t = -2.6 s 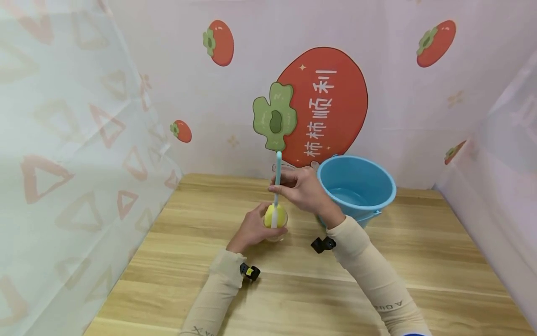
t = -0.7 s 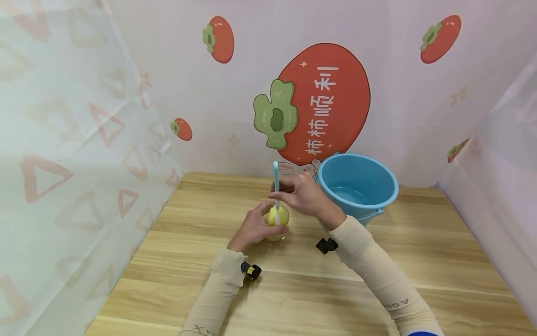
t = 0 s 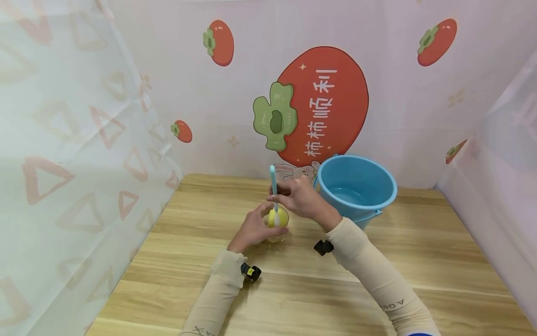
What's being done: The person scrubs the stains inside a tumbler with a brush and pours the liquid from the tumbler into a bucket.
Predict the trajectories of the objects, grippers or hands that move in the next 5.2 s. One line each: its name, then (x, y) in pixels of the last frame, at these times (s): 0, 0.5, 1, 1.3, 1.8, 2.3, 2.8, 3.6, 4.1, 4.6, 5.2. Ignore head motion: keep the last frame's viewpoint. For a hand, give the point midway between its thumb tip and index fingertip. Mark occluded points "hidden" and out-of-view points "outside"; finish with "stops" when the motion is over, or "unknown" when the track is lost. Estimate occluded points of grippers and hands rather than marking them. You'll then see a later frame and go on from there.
yellow sponge brush with light blue handle: (275, 198) (277, 187) (276, 188) (275, 184) (274, 187) (272, 196) (274, 188) (271, 193) (273, 187) (271, 195) (271, 196)
right hand: (264, 199) (267, 186) (266, 186) (264, 183) (262, 185) (262, 195) (263, 186) (259, 191) (262, 186) (260, 195) (260, 196)

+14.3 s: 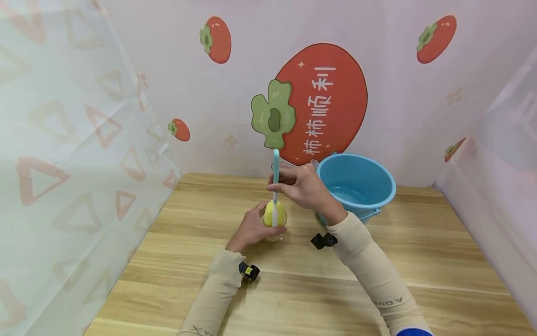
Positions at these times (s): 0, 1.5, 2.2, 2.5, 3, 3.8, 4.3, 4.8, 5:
right hand: (264, 189) (266, 185) (266, 182) (265, 191) (267, 178) (261, 185) (260, 187) (259, 191) (259, 186)

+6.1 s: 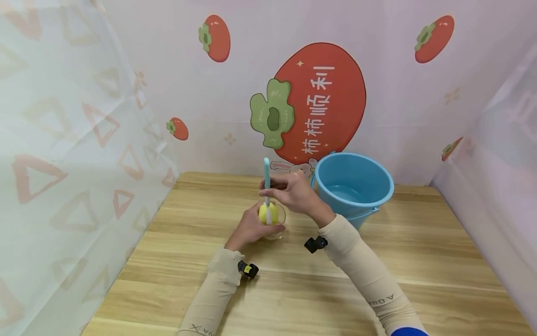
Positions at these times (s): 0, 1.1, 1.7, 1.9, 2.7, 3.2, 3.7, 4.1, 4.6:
yellow sponge brush with light blue handle: (268, 192) (271, 192) (275, 191) (276, 187) (279, 185) (281, 183) (276, 186) (273, 186) (277, 174)
right hand: (256, 191) (260, 191) (264, 192) (264, 187) (268, 184) (269, 179) (265, 182) (263, 184) (265, 172)

